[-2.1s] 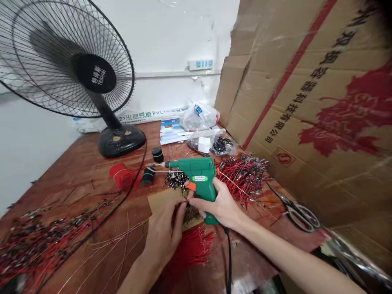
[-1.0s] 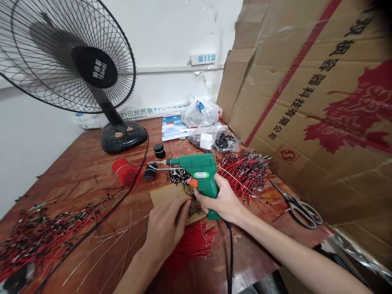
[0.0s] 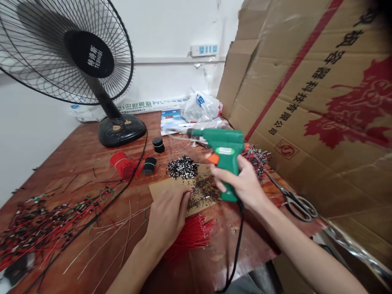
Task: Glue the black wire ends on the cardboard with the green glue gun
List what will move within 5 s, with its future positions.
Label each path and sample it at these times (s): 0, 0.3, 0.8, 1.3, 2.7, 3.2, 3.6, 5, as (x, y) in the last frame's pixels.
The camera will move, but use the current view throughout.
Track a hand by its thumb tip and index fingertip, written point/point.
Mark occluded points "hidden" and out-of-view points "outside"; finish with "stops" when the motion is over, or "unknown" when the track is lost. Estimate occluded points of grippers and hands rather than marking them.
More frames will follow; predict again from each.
green glue gun: (225, 150) (287, 192) (283, 214) hidden (268, 209) (267, 207) (267, 207) (280, 222)
left hand: (188, 196)/(191, 193) (202, 199)/(202, 195) (206, 196)/(204, 201) stops
right hand: (212, 172)/(215, 160) (276, 200)/(267, 196) (273, 222)/(263, 216) unknown

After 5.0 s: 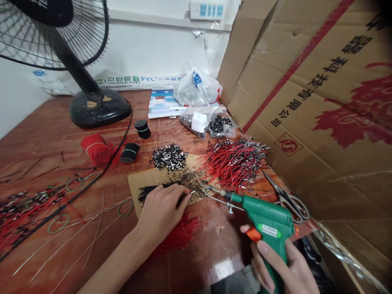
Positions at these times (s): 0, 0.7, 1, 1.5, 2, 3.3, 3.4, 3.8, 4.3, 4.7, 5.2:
green glue gun: (269, 226) (261, 218) (262, 221) (270, 225) (263, 224) (258, 217) (258, 218) (258, 222) stops
right hand: (259, 240)/(259, 251) (254, 232)/(254, 240) (256, 233)/(251, 239) (261, 240)/(252, 236) (259, 238)/(251, 238) (247, 229)/(243, 226) (247, 231)/(244, 231) (248, 233)/(242, 231) (249, 238)/(252, 256) (251, 237)/(250, 247) (251, 238)/(252, 251)

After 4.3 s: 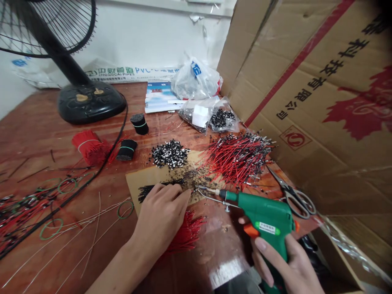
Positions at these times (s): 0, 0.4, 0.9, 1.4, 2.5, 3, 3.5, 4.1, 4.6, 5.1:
green glue gun: (266, 224) (268, 222) (266, 222) (265, 222) (265, 220) (265, 221) (264, 221) (298, 222) (306, 227) (316, 233)
right hand: (258, 237)/(261, 255) (261, 236)/(259, 246) (259, 237)/(260, 249) (258, 236)/(260, 249) (258, 235)/(262, 248) (259, 237)/(264, 252) (257, 236)/(258, 244) (280, 227)/(267, 214) unknown

